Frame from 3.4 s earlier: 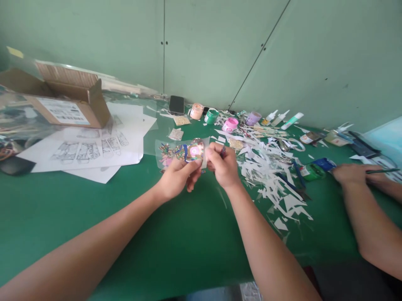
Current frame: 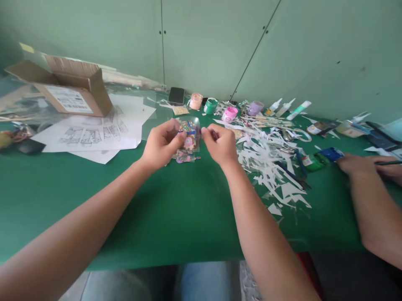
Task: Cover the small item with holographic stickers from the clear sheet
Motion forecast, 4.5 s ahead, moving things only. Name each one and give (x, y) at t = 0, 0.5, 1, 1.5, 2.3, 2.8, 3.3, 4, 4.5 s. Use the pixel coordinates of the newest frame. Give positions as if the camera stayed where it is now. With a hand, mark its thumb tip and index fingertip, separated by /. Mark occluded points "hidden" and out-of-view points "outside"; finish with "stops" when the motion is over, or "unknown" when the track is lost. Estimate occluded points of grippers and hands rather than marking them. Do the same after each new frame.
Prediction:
colorful holographic sticker piece with clear film: (188, 136) (182, 173) (158, 174) (167, 183) (180, 199) (176, 199) (177, 207) (185, 195) (185, 187)
slim red craft knife: (225, 141) (228, 136) hidden hidden (198, 179) (195, 179) (198, 175) (202, 170) hidden
left hand: (192, 133)/(178, 139) (179, 163)/(168, 173) (153, 167)/(146, 182) (165, 172)/(156, 187) (198, 209)/(190, 196) (196, 207)/(187, 207) (198, 212)/(177, 214) (198, 204)/(184, 206) (198, 191)/(188, 200)
right hand: (203, 125)/(211, 140) (221, 123)/(220, 142) (236, 158)/(231, 173) (217, 169)/(222, 186) (202, 180)/(205, 194) (193, 180)/(192, 186) (193, 182)/(192, 185) (201, 172)/(198, 173) (205, 168)/(201, 177)

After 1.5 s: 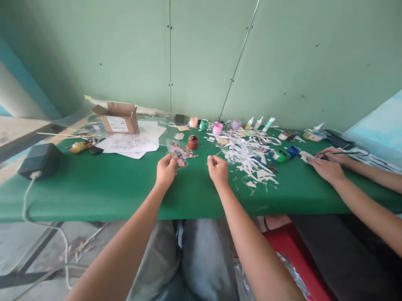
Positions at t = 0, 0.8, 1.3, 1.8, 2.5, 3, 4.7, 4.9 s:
colorful holographic sticker piece with clear film: (180, 161) (188, 165) (186, 164) (186, 167) (190, 165) (190, 162) (184, 156) (187, 155)
left hand: (178, 155)/(174, 164) (197, 167)/(193, 167) (196, 166)/(191, 172) (197, 167)/(186, 174) (198, 170)/(190, 173) (197, 164)/(192, 171) (191, 155)/(190, 152) (192, 158)/(191, 155)
right hand: (209, 154)/(213, 165) (200, 163)/(203, 171) (195, 164)/(194, 169) (195, 165)/(195, 169) (200, 159)/(198, 162) (202, 157)/(200, 165) stops

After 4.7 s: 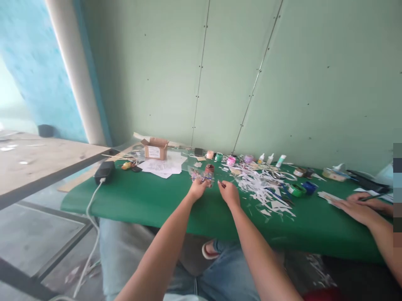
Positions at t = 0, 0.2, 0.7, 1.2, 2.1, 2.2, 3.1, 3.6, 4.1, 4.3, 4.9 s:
colorful holographic sticker piece with clear film: (205, 179) (208, 179) (207, 179) (206, 179) (220, 229) (220, 234) (218, 264) (217, 270) (220, 279) (222, 283) (216, 283)
slim red craft knife: (222, 184) (222, 184) (223, 183) (228, 180) (231, 207) (230, 208) (230, 225) (230, 231) (234, 239) (234, 240) hidden
right hand: (219, 182)/(221, 191) (219, 182)/(220, 190) (219, 181)/(217, 185) (227, 184)/(224, 176) (236, 204)/(226, 209) (235, 206)/(226, 208) (235, 226)/(226, 226) (231, 233)/(226, 235) (237, 241)/(230, 247) (238, 243)/(233, 249) (235, 251)/(228, 255)

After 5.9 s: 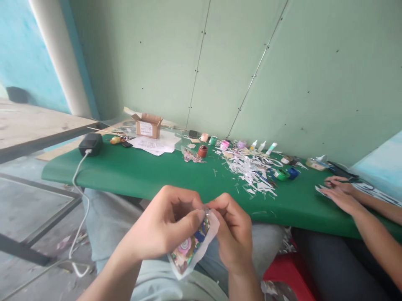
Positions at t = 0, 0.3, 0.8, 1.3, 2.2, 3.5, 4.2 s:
colorful holographic sticker piece with clear film: (193, 244) (193, 237) (192, 235) (188, 239) (194, 219) (196, 220) (198, 207)
slim red craft knife: hidden hidden (211, 209) (211, 202) (212, 192) hidden hidden
left hand: (208, 216)/(197, 230) (208, 208)/(199, 226) (214, 211)/(197, 224) (215, 209)/(194, 228) (206, 194)/(196, 210) (208, 194)/(197, 206) (202, 189)/(197, 200)
right hand: (208, 208)/(206, 219) (215, 204)/(210, 215) (213, 208)/(209, 219) (213, 215)/(212, 227) (216, 192)/(212, 202) (212, 204)/(212, 216) (211, 197)/(213, 209)

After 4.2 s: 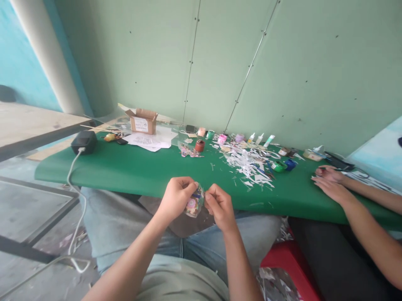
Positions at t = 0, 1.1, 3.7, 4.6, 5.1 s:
colorful holographic sticker piece with clear film: (195, 201) (183, 165) stops
left hand: (198, 184)/(192, 194) (184, 163)/(181, 150) (215, 227)/(204, 237) (200, 199)/(207, 198) (184, 164)/(181, 157)
right hand: (206, 191)/(209, 202) (211, 175)/(207, 173) (287, 244)/(271, 236) unknown

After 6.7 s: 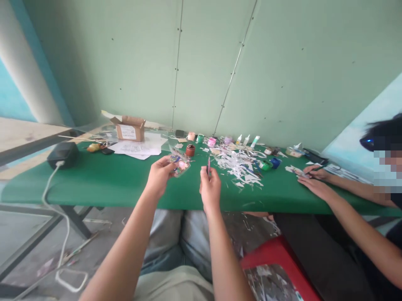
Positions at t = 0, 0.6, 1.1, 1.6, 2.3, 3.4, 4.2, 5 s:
colorful holographic sticker piece with clear film: (179, 164) (184, 176) (184, 175) (183, 172) (191, 159) (198, 185) (174, 179) (171, 178)
slim red craft knife: (209, 166) (211, 173) (209, 177) (222, 177) (213, 159) (219, 179) hidden hidden
left hand: (180, 164)/(177, 160) (197, 182)/(188, 199) (195, 182)/(185, 205) (193, 170)/(193, 182) (194, 165)/(191, 169) (216, 197)/(198, 213) (190, 188)/(181, 214) (188, 189)/(180, 214)
right hand: (199, 168)/(196, 170) (196, 175)/(196, 184) (196, 181)/(195, 192) (227, 159)/(221, 172) (209, 155)/(206, 162) (205, 177)/(208, 192) (195, 201)/(184, 196) (193, 203)/(186, 185)

